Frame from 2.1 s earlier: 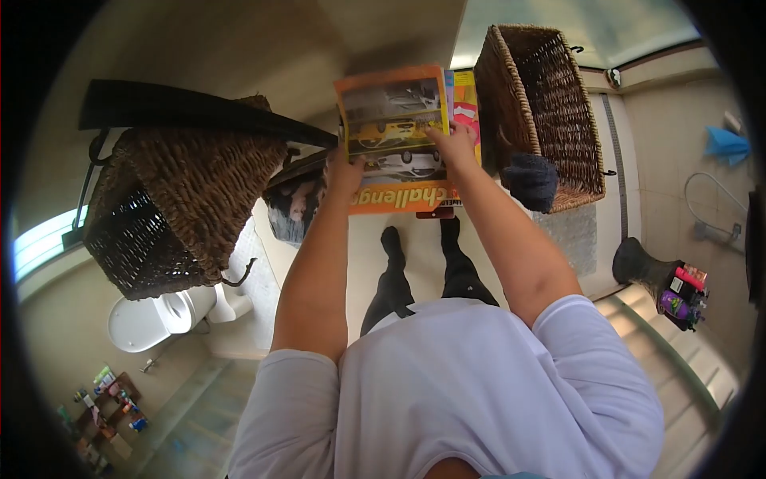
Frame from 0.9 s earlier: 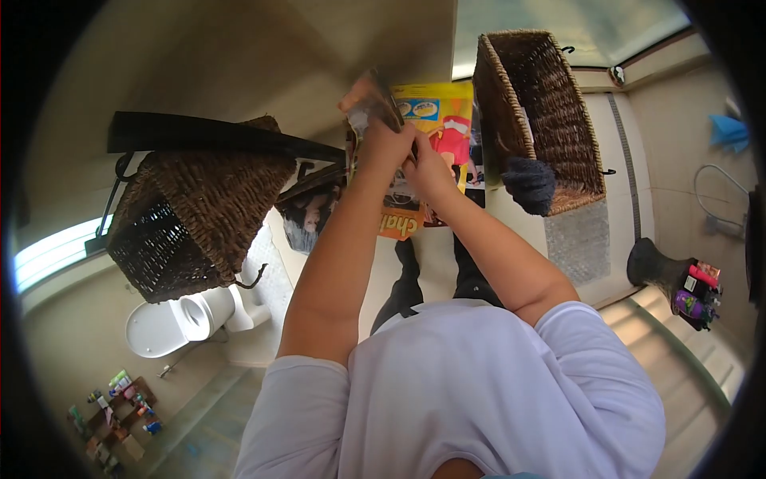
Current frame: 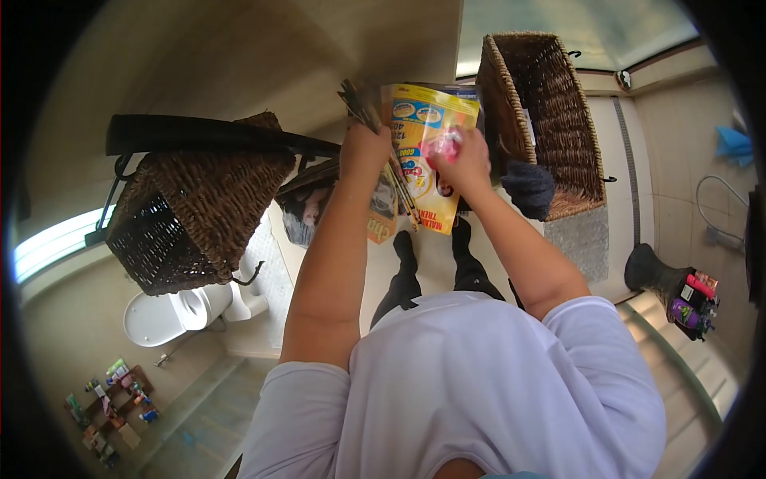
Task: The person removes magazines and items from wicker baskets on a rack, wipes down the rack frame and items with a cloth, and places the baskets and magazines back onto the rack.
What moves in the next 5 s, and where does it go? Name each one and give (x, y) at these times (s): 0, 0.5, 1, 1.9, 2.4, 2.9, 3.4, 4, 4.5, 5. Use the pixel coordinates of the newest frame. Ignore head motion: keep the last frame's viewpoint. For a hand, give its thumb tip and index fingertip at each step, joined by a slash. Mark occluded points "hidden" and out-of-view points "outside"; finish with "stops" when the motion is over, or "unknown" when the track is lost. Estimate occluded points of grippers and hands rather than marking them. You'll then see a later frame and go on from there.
stack of magazines with orange Challenge car cover: (378, 162) (370, 166) (351, 157) (431, 162) (434, 153) (435, 157) (438, 179) (336, 245) (342, 251) (385, 203)
Cosmopolitan magazine with purple dress cover: hidden hidden hidden (333, 136) (333, 136) (333, 136) (333, 136) (400, 154) (391, 152) (324, 128)
left hand: (382, 127)/(366, 125) (366, 133)/(353, 130) (359, 207)/(343, 184) (377, 162)/(378, 169) (398, 140)/(405, 144) (406, 157)/(395, 133) (405, 200)/(391, 177) (317, 283)/(298, 273) (323, 281)/(308, 270) (353, 215)/(340, 200)
right hand: (436, 160)/(456, 133) (461, 162)/(481, 133) (443, 121)/(433, 118) (468, 168)/(481, 142) (469, 163)/(482, 152) (465, 167)/(480, 152) (479, 166)/(482, 153) (439, 174)/(467, 153) (439, 130)/(454, 120) (458, 41)/(407, 23)

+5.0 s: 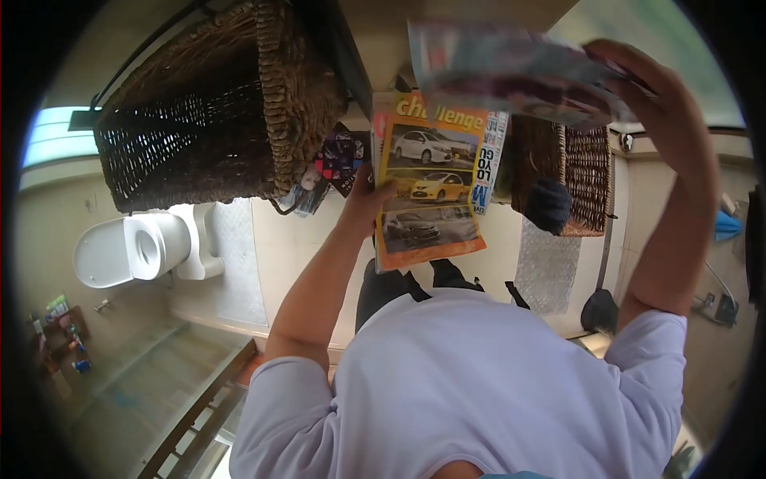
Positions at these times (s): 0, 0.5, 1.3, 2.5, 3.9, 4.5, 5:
stack of magazines with orange Challenge car cover: (429, 180) (382, 194) (403, 173) (437, 104) (427, 106) (434, 107) (433, 108)
Cosmopolitan magazine with purple dress cover: (521, 78) (429, 172) (461, 176) (436, 173) (430, 175) (438, 174) (439, 174)
dark gray cloth: (548, 205) (548, 205) (548, 205) (581, 190) (427, 147) hidden hidden
rectangular wicker basket with hooks: (565, 168) (565, 168) (565, 168) (565, 168) (565, 168) (565, 168) (593, 171)
left hand: (394, 182)/(379, 164) (388, 163)/(385, 151) (413, 170)/(390, 152) (406, 166)/(393, 152) (399, 157)/(389, 151) stops
right hand: (611, 80)/(589, 49) (404, 187)/(387, 184) (455, 173)/(469, 158) (609, 195)/(613, 186) (428, 150)/(422, 130) (562, 182)/(581, 165) (595, 210)/(607, 202)

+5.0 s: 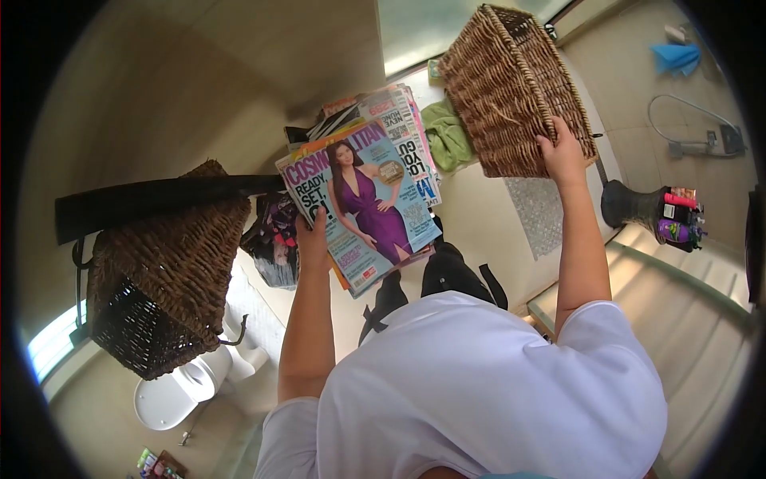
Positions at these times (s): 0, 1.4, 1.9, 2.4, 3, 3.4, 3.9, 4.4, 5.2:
stack of magazines with orange Challenge car cover: (323, 144) (324, 142) (326, 140) (317, 144) (320, 141) (343, 266) (333, 138) (199, 120) (334, 145)
Cosmopolitan magazine with purple dress cover: (361, 204) (362, 201) (360, 202) (352, 194) (352, 196) (360, 204) (371, 205) (306, 187) (346, 157)
rectangular wicker basket with hooks: (517, 93) (483, 96) stops
green cleaning cloth: (446, 135) (437, 124) (436, 156) (383, 207) (382, 232) (360, 149) (424, 147) (388, 181) (388, 181)
left hand: (321, 209)/(314, 206) (320, 208)/(313, 206) (321, 208)/(315, 206) (315, 208)/(312, 205) (311, 204)/(309, 203) (318, 202)/(313, 199) (332, 241)/(309, 227) (266, 256)/(238, 234) (326, 197)/(310, 186)
right hand: (539, 136)/(548, 118) (442, 149)/(441, 136) (429, 182)/(423, 176) (362, 262)/(356, 252) (360, 256)/(355, 247) (342, 154)/(336, 140) (413, 133)/(419, 117) (380, 122)/(353, 112) (392, 145)/(384, 119)

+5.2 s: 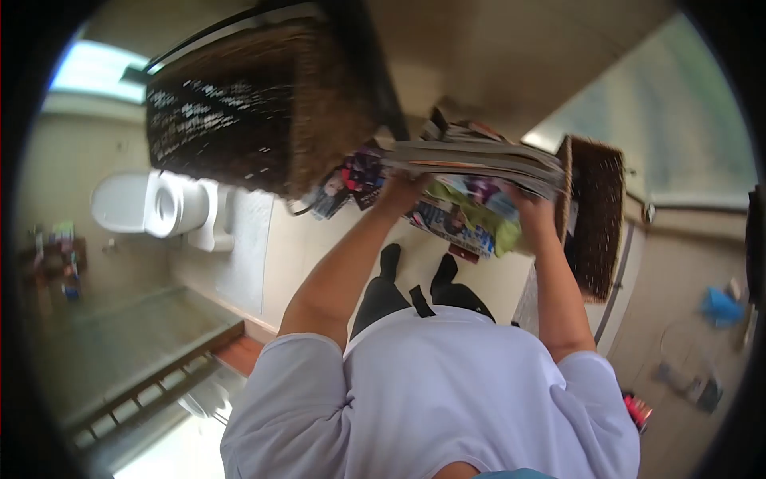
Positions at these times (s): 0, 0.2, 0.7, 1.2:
stack of magazines with orange Challenge car cover: (473, 156) (536, 148) (71, 244) hidden
Cosmopolitan magazine with purple dress cover: (473, 171) (530, 190) hidden (54, 168)
left hand: (433, 182)/(426, 164) (457, 197)/(428, 157) unknown
right hand: (509, 194)/(520, 174) (554, 200)/(560, 184) unknown

